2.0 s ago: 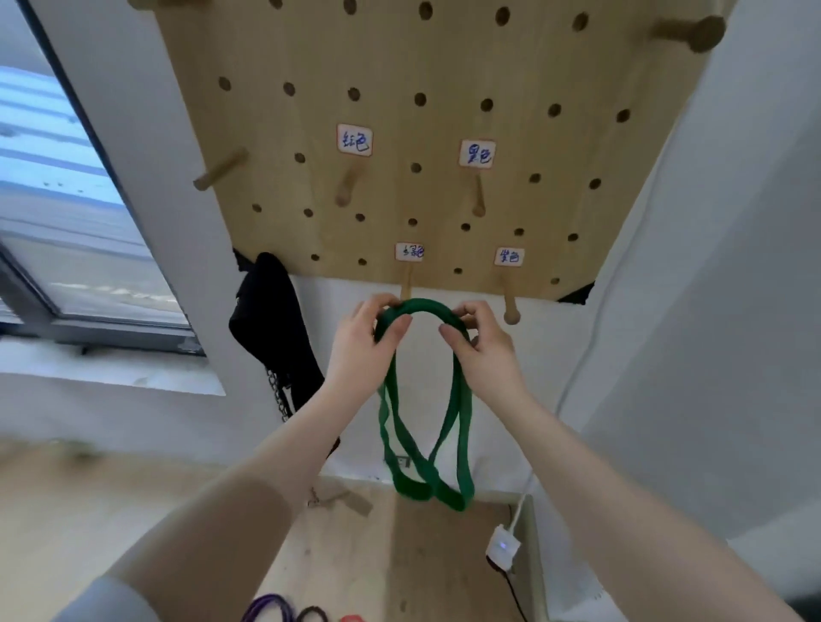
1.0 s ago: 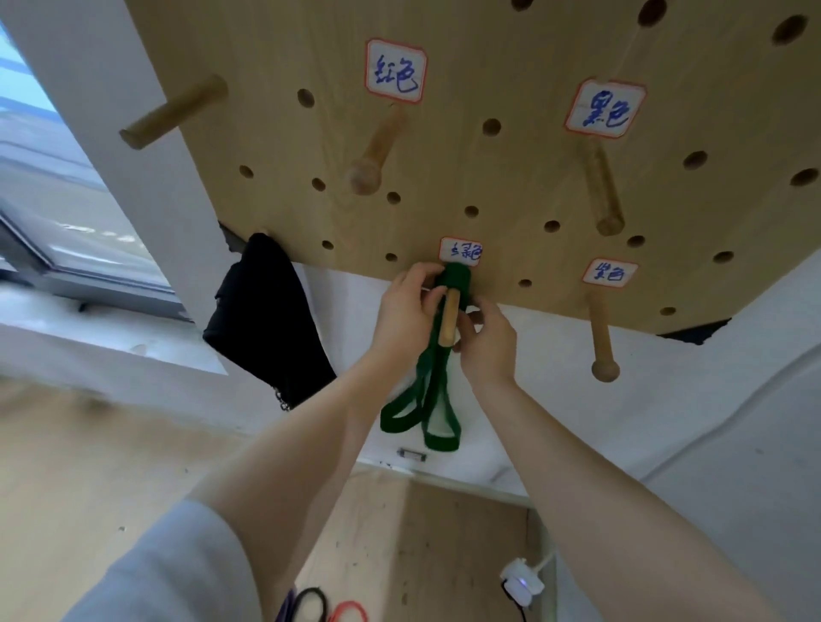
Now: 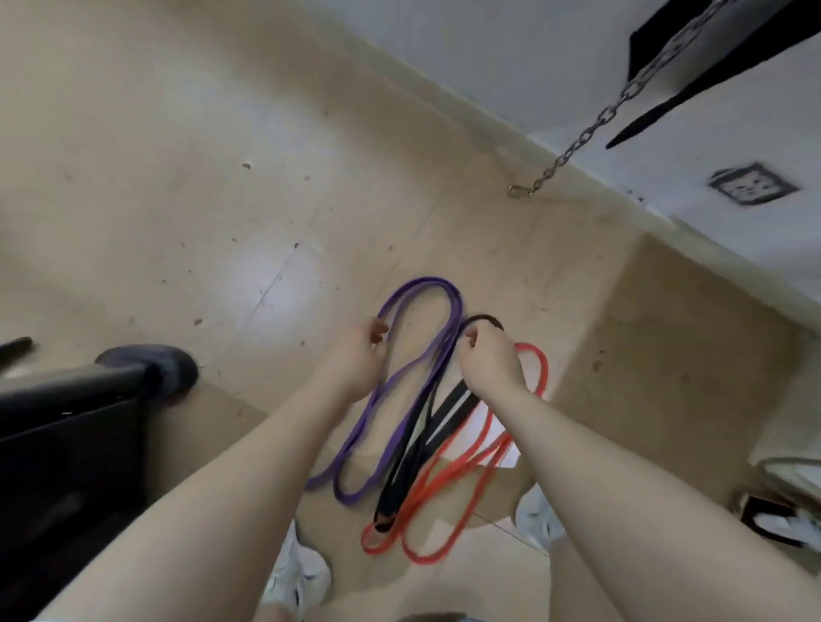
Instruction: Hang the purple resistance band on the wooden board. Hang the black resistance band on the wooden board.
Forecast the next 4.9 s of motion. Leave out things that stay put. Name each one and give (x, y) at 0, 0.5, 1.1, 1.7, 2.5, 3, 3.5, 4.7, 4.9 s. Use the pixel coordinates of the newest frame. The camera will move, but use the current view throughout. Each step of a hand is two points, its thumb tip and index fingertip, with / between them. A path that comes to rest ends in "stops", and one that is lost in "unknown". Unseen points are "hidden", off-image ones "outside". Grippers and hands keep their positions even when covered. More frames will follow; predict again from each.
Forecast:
purple resistance band: (391, 389) (400, 381) (405, 363) hidden hidden hidden hidden hidden hidden
black resistance band: (430, 423) (430, 423) (430, 423) (430, 423) (430, 423) (430, 423) (430, 423) (430, 423) (444, 408)
left hand: (383, 338)/(383, 326) (408, 307)/(406, 290) (395, 345)/(395, 340) unknown
right hand: (464, 335)/(463, 334) (448, 306)/(459, 298) (430, 330)/(444, 330) unknown

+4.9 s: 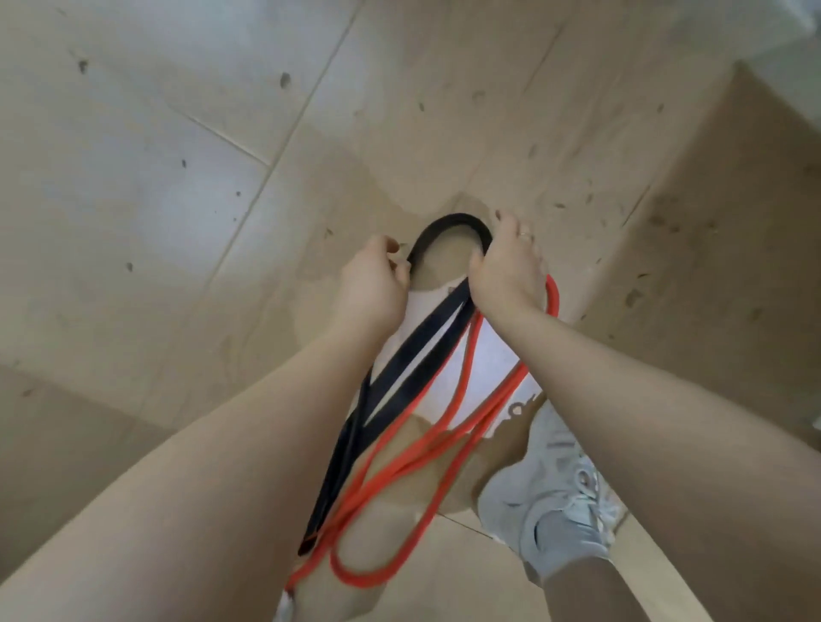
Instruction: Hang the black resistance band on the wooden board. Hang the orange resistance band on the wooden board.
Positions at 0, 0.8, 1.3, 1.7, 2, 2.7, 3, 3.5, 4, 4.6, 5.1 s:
black resistance band: (394, 372) (445, 516) hidden hidden hidden hidden hidden hidden hidden hidden hidden
orange resistance band: (430, 442) (430, 442) (430, 442) (430, 442) (430, 442) (430, 442) (430, 442) (430, 442) (430, 442) (446, 426) (471, 417)
left hand: (401, 254)/(392, 241) (356, 368)/(320, 356) unknown
right hand: (484, 244)/(503, 208) (571, 299)/(612, 260) unknown

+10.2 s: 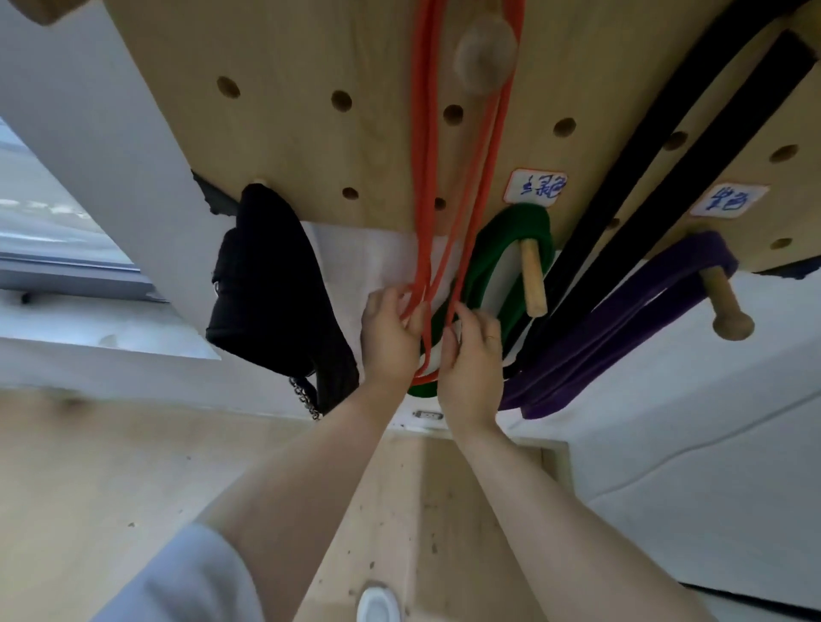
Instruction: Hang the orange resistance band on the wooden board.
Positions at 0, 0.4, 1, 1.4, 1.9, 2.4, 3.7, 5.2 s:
green resistance band: (491, 282) (491, 282) (491, 282) (497, 318) (489, 299) (486, 304) (507, 281) (499, 283)
orange resistance band: (449, 192) (442, 207) (411, 224) (426, 215) (436, 209) (434, 215) (424, 251) (404, 254)
left hand: (420, 301)/(411, 284) (446, 305)/(420, 295) (394, 315)/(384, 310) (412, 318)/(391, 299) (418, 316)/(388, 300) (402, 360)/(356, 356) (460, 333)/(451, 320) (416, 336)/(416, 340)
right hand: (449, 324)/(458, 300) (448, 355)/(436, 327) (441, 323)/(437, 336) (490, 346)/(495, 358) (449, 326)/(459, 338) (440, 351)/(456, 371) (468, 374)/(473, 384) (438, 363)/(438, 353)

